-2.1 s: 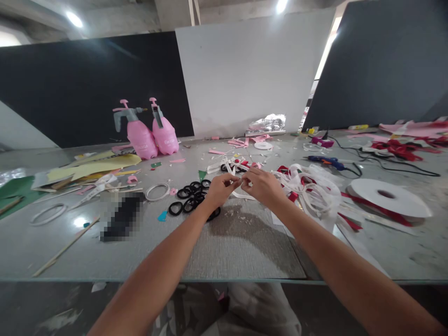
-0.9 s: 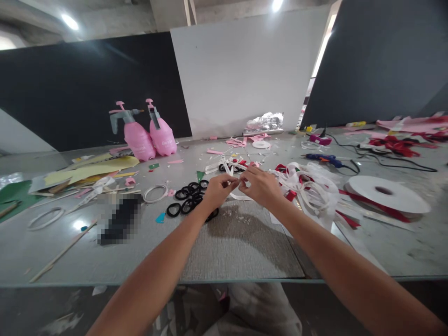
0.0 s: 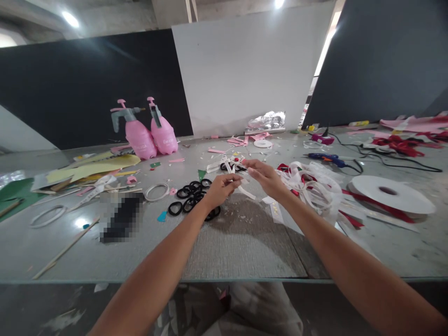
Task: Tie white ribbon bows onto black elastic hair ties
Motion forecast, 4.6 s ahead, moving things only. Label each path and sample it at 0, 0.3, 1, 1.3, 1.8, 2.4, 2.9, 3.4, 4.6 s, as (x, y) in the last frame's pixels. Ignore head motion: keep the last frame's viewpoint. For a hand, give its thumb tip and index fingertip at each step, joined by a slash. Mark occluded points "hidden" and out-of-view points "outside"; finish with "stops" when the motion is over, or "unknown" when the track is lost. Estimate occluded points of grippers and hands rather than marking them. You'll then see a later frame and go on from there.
white printed ribbon strip: (242, 186) (242, 181) (242, 179) (243, 170) (240, 171) (246, 176) (244, 179) (235, 178) (238, 169)
left hand: (243, 181)/(244, 185) (238, 180)/(239, 184) (239, 179)/(234, 188) (228, 166)/(225, 180) (222, 166)/(226, 170) (237, 172)/(239, 183) (238, 176)/(234, 188) (217, 164)/(219, 174) (231, 165)/(228, 164)
right hand: (247, 170)/(244, 169) (246, 180)/(251, 188) (246, 178)/(249, 187) (262, 163)/(258, 167) (263, 159)/(261, 169) (263, 161)/(262, 171) (266, 162)/(264, 171) (253, 166)/(249, 175) (248, 167)/(245, 168)

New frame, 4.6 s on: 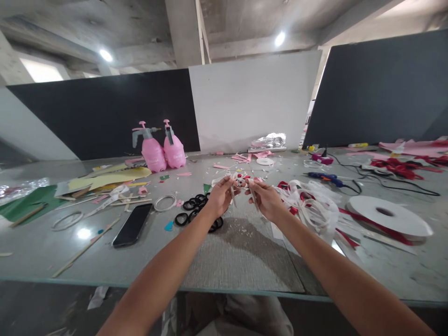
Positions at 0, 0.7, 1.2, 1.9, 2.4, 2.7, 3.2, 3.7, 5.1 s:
white printed ribbon strip: (241, 184) (241, 187) (240, 187) (239, 188) (238, 190) (238, 188) (238, 191) (240, 190) (236, 195)
left hand: (234, 179)/(232, 179) (232, 179)/(232, 183) (226, 178)/(227, 179) (235, 182)/(236, 180) (233, 182)/(231, 182) (229, 178)/(229, 180) (242, 188)/(239, 189) (246, 196)/(242, 182) (231, 190)/(235, 193)
right hand: (250, 182)/(247, 183) (256, 181)/(253, 184) (252, 183)/(251, 187) (245, 186)/(244, 189) (247, 186)/(247, 186) (248, 185)/(249, 189) (242, 191)/(241, 192) (243, 188)/(244, 189) (244, 191)/(245, 192)

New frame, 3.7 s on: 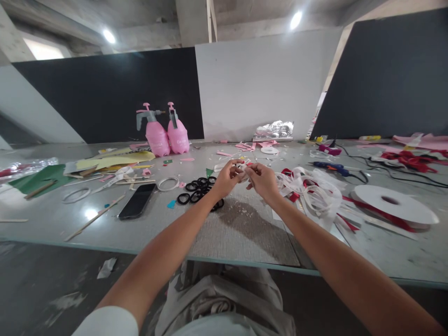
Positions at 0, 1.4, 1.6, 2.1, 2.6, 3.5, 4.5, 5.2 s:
left hand: (248, 177)/(244, 163) (232, 171)/(237, 174) (242, 173)/(240, 169) (237, 168)/(234, 171) (235, 168)/(232, 172) (237, 167)/(237, 164) (248, 180)/(240, 173) (237, 164)/(235, 171)
right hand: (245, 169)/(246, 171) (246, 172)/(247, 173) (244, 174)/(245, 174) (247, 171)/(245, 168) (239, 177)/(243, 169) (240, 174)/(243, 177) (242, 173)/(247, 179) (246, 166)/(249, 172)

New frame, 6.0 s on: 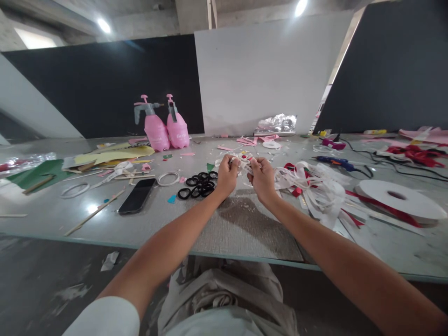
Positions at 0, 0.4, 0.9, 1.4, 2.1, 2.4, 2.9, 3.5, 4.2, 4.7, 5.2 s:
white printed ribbon strip: (244, 166) (244, 166) (247, 166) (246, 166) (248, 165) (246, 165) (242, 163) (239, 165) (241, 162) (246, 158) (255, 171)
left hand: (240, 158)/(237, 164) (237, 156)/(234, 165) (248, 164)/(245, 169) (244, 162)/(240, 160) (242, 164)/(245, 160) (248, 165)/(251, 161) (239, 158)/(239, 156) (242, 159)/(241, 161) (243, 160)/(243, 156) (249, 164)/(249, 145) (240, 178)/(247, 151)
right hand: (253, 159)/(252, 165) (255, 158)/(256, 164) (252, 160)/(253, 159) (249, 161)/(253, 170) (256, 156)/(259, 166) (251, 160)/(254, 167) (249, 163)/(247, 160) (244, 168)/(239, 160) (245, 166)/(240, 162) (255, 156)/(253, 161) (282, 172)/(262, 150)

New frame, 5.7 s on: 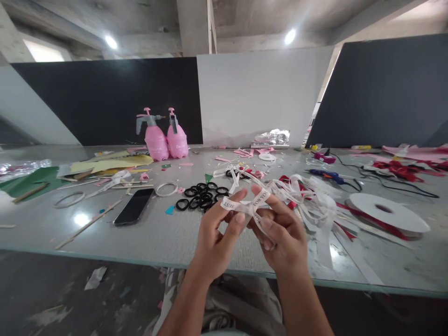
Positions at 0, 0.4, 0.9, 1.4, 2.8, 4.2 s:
white printed ribbon strip: (247, 206) (244, 210) (239, 209) (247, 215) (239, 212) (237, 210)
left hand: (242, 216)/(242, 193) (246, 221)/(233, 188) (236, 216)/(227, 183) (248, 229)/(234, 189) (238, 219)/(228, 187) (239, 219)/(234, 192)
right hand: (262, 216)/(255, 189) (252, 212)/(248, 194) (250, 206)/(240, 190) (263, 221)/(245, 190) (251, 223)/(240, 197) (247, 217)/(240, 203)

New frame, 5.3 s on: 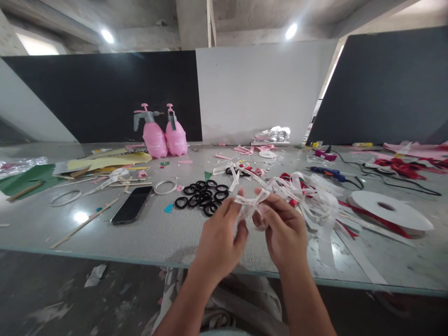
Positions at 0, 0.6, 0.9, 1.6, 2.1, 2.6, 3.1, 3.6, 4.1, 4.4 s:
white printed ribbon strip: (250, 203) (261, 198) (253, 176) (239, 172) (237, 175) (237, 179) stops
left hand: (244, 225)/(252, 195) (234, 221)/(242, 198) (254, 176)/(252, 181) (239, 167)/(234, 172) (238, 173)/(235, 177) (238, 179)/(236, 182) (239, 182)/(233, 185) (236, 175)/(232, 178) (235, 176)/(229, 177) (234, 177)/(228, 176)
right hand: (260, 204)/(256, 193) (271, 193)/(268, 182) (255, 179)/(248, 168) (247, 168)/(244, 174) (245, 171)/(241, 174) (240, 178)/(239, 180) (240, 178)/(239, 181) (239, 179)/(238, 181) (239, 180)/(237, 180) (238, 182)/(237, 185)

